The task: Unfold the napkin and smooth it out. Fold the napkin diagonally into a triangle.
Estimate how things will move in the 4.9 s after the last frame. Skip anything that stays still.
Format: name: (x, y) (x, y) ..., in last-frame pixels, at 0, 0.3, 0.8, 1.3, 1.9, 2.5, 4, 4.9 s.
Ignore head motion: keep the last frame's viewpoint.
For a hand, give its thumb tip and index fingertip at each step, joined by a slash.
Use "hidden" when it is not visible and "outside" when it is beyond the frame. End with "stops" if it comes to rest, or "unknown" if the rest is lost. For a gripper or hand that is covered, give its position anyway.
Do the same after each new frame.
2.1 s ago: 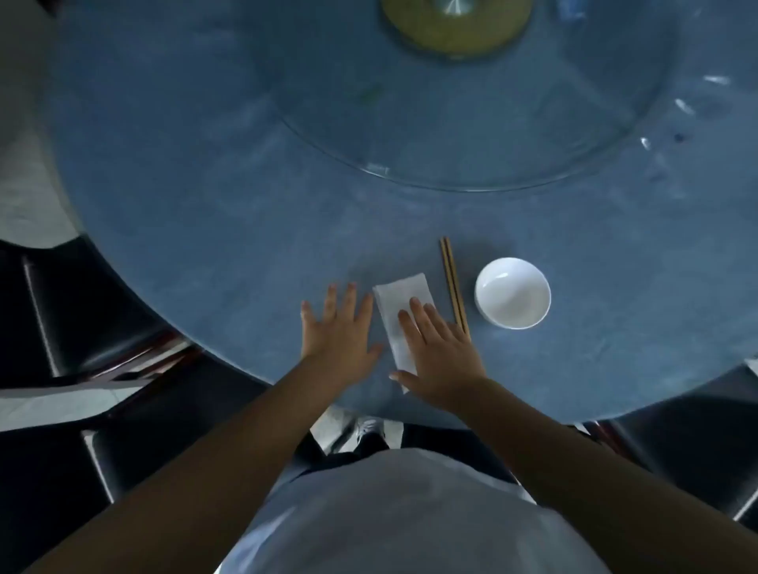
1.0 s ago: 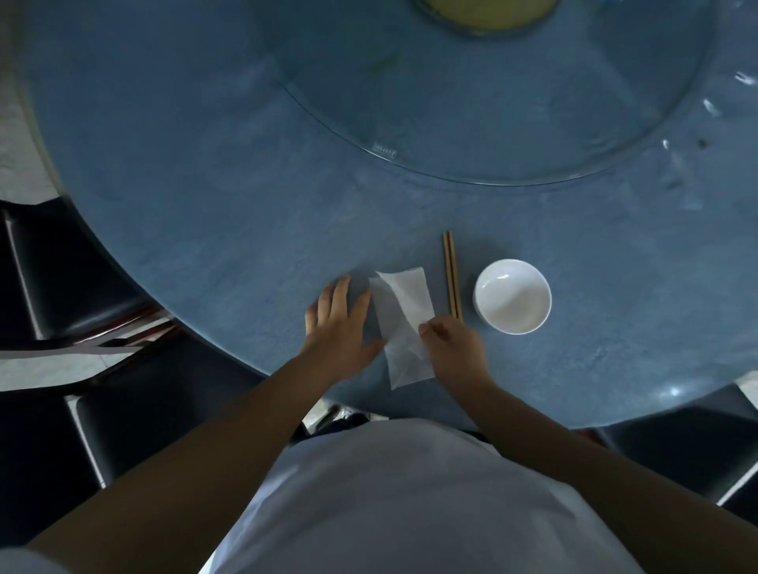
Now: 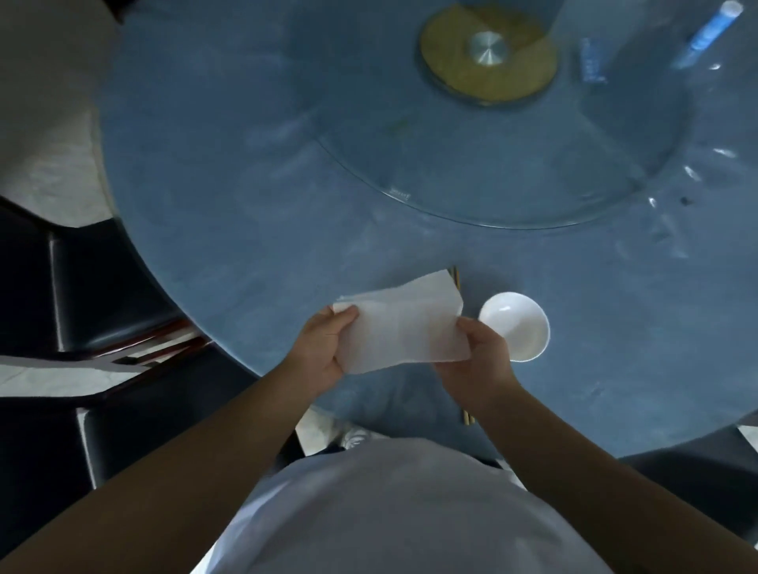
white paper napkin: (403, 328) (372, 355) (367, 362) (367, 360) (367, 360) (367, 360) (347, 323) (345, 328)
left hand: (358, 312)/(363, 307) (330, 358)/(333, 354) (324, 366)/(305, 339) (361, 379)/(344, 335) (364, 400)/(353, 349) (334, 348)/(318, 308) (295, 310)/(295, 306) (346, 384)/(345, 391)
right hand: (451, 324)/(440, 318) (422, 376)/(417, 375) (413, 377)/(420, 365) (369, 374)/(380, 331) (374, 397)/(382, 348) (379, 341)/(387, 304) (393, 300)/(394, 303) (366, 293)/(373, 294)

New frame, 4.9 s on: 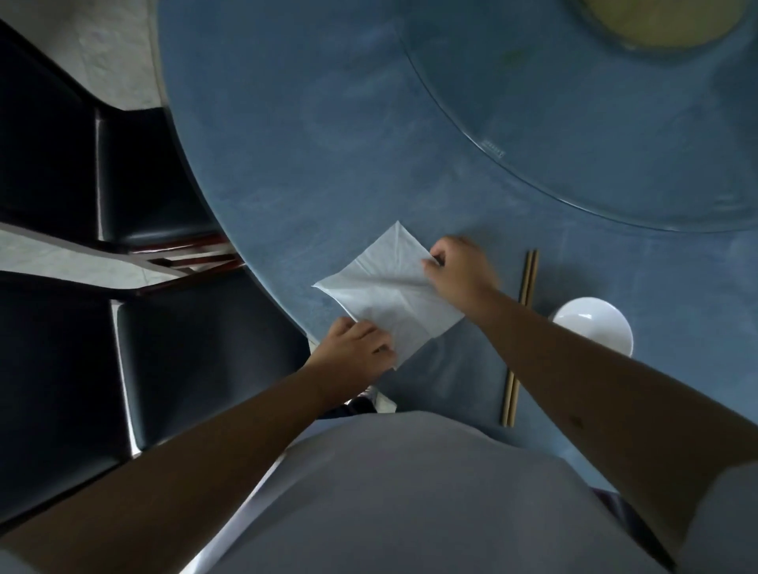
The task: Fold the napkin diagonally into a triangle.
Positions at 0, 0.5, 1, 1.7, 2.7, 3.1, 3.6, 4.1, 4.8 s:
left hand: (385, 356)/(382, 362) (380, 367)/(380, 373) (394, 302)/(389, 267) (394, 339)/(379, 285) (368, 382)/(369, 323) (343, 392)/(354, 334) (356, 390)/(358, 344) (366, 381)/(370, 341) (373, 344)/(374, 345)
right hand: (426, 261)/(433, 264) (428, 238)/(430, 242) (401, 301)/(403, 266) (402, 315)/(414, 272) (410, 368)/(421, 319) (426, 373)/(439, 325) (413, 372)/(415, 342) (414, 359)/(412, 358) (418, 384)/(416, 335)

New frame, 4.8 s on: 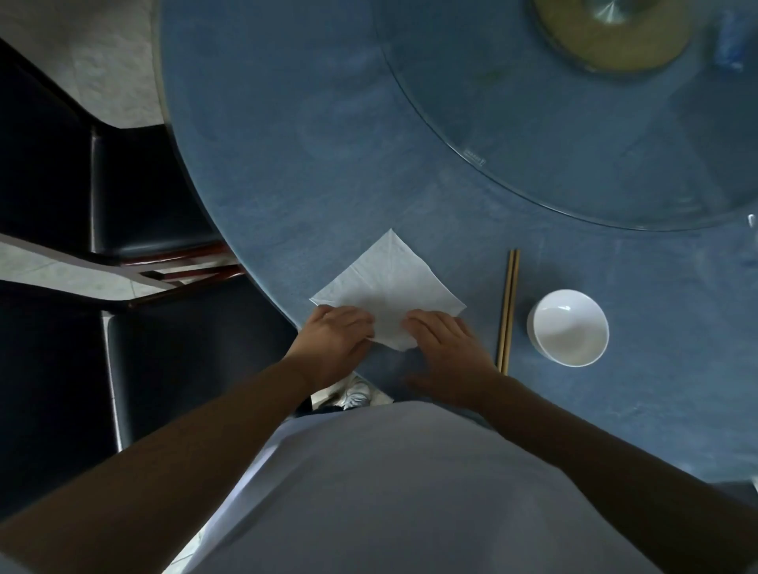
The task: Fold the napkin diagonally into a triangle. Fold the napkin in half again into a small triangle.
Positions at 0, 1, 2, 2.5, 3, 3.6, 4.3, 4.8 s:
left hand: (367, 338)/(368, 340) (354, 285)/(354, 287) (344, 276)/(345, 269) (345, 271)/(345, 269) (348, 285)/(347, 278) (355, 355)/(347, 309) (331, 357)/(317, 316) (348, 358)/(337, 313)
right hand: (411, 375)/(408, 329) (413, 281)/(415, 292) (414, 264)/(421, 279) (414, 263)/(422, 279) (413, 266)/(424, 277) (402, 349)/(414, 304) (424, 312)/(440, 281) (390, 256)/(397, 254)

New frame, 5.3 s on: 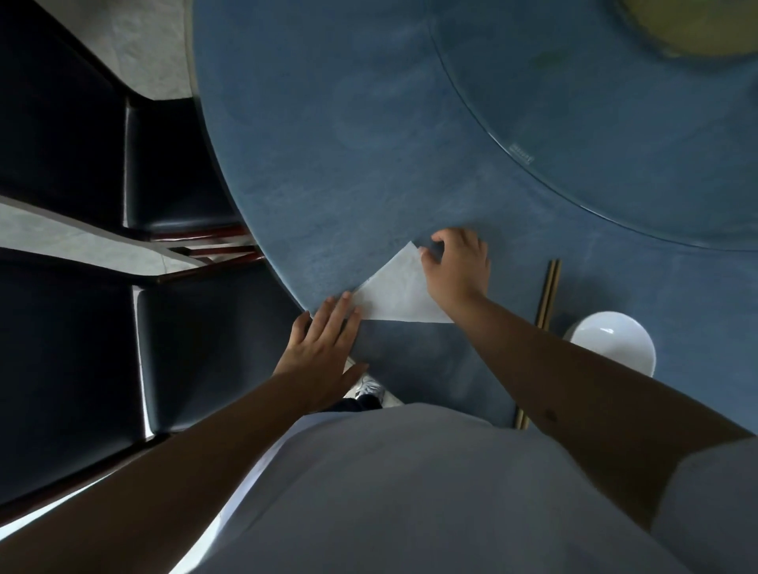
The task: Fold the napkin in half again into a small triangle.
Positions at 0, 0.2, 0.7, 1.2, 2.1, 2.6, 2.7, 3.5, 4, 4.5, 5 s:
left hand: (366, 363)/(351, 313) (382, 364)/(370, 312) (348, 372)/(336, 323) (347, 354)/(323, 306) (330, 326)/(328, 332) (326, 330)/(324, 333) (326, 329)/(324, 332) (365, 377)/(355, 325) (357, 374)/(351, 320) (335, 377)/(329, 322) (338, 335)/(326, 345)
right hand: (426, 251)/(435, 243) (407, 305)/(416, 273) (445, 355)/(470, 311) (427, 357)/(448, 313) (484, 341)/(483, 334) (495, 343)/(492, 339) (498, 341)/(493, 338) (420, 349)/(431, 301) (438, 368)/(457, 325) (444, 369)/(465, 327) (418, 369)/(432, 317)

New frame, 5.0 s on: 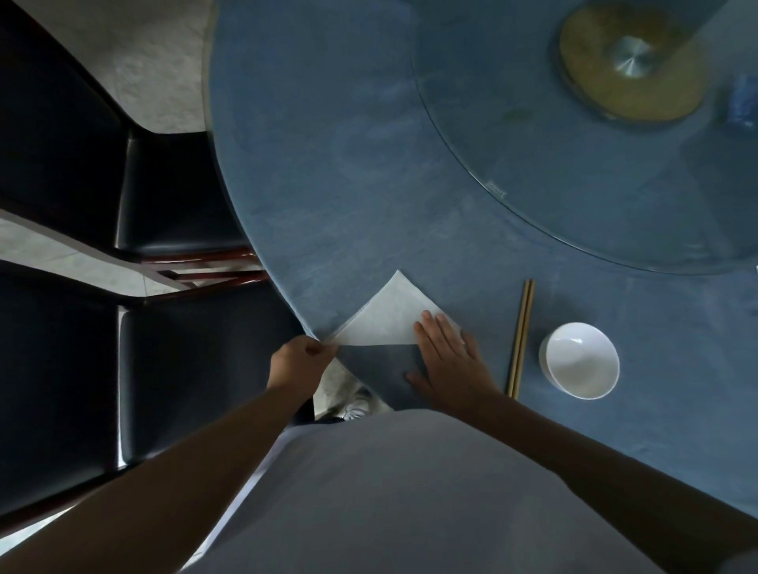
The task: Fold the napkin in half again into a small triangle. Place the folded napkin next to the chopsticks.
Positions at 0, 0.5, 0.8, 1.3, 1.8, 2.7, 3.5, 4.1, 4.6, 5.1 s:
white paper napkin: (396, 316) (397, 315) (395, 317) (387, 316) (406, 320) (413, 322) stops
left hand: (334, 345)/(324, 355) (334, 338)/(326, 357) (324, 338)/(325, 356) (312, 329)/(314, 347) (377, 329)/(378, 334) (390, 356)/(394, 321) (389, 363)/(393, 327) (392, 333)/(392, 295) (393, 347)/(392, 295) (395, 338)/(393, 291)
right hand: (410, 377)/(422, 329) (404, 381)/(413, 332) (407, 384)/(414, 335) (406, 386)/(414, 339) (383, 377)/(400, 330) (436, 337)/(430, 349) (452, 351)/(445, 365) (404, 387)/(417, 341) (427, 407)/(445, 360) (419, 404)/(433, 359)

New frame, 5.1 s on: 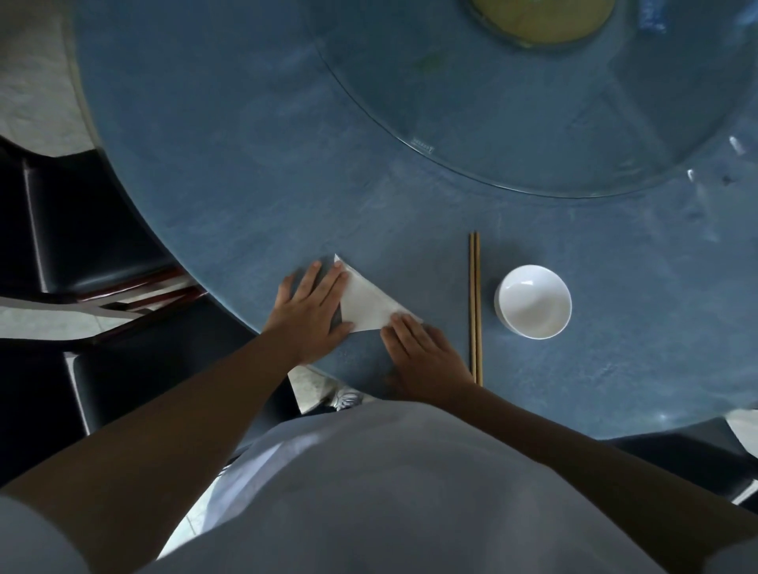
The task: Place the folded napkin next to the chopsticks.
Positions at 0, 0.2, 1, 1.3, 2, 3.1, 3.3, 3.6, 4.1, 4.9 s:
white paper napkin: (366, 304) (366, 304) (366, 304) (366, 303) (366, 304) (366, 303) (370, 299) (375, 315) (376, 317) (418, 321)
left hand: (351, 322)/(339, 275) (354, 323)/(342, 267) (358, 313)/(325, 241) (341, 274)/(337, 245) (338, 264)/(340, 253) (348, 279)/(354, 280) (348, 265)/(344, 258) (368, 279)/(370, 268) (371, 270)/(367, 284) (430, 266)/(423, 278)
right hand: (388, 381)/(393, 334) (391, 379)/(398, 329) (401, 325)/(410, 310) (409, 319)/(413, 316) (408, 315)/(415, 318) (383, 309)/(395, 314) (386, 311)/(399, 323) (388, 332)/(396, 343) (401, 356)/(400, 373) (439, 368)/(435, 383)

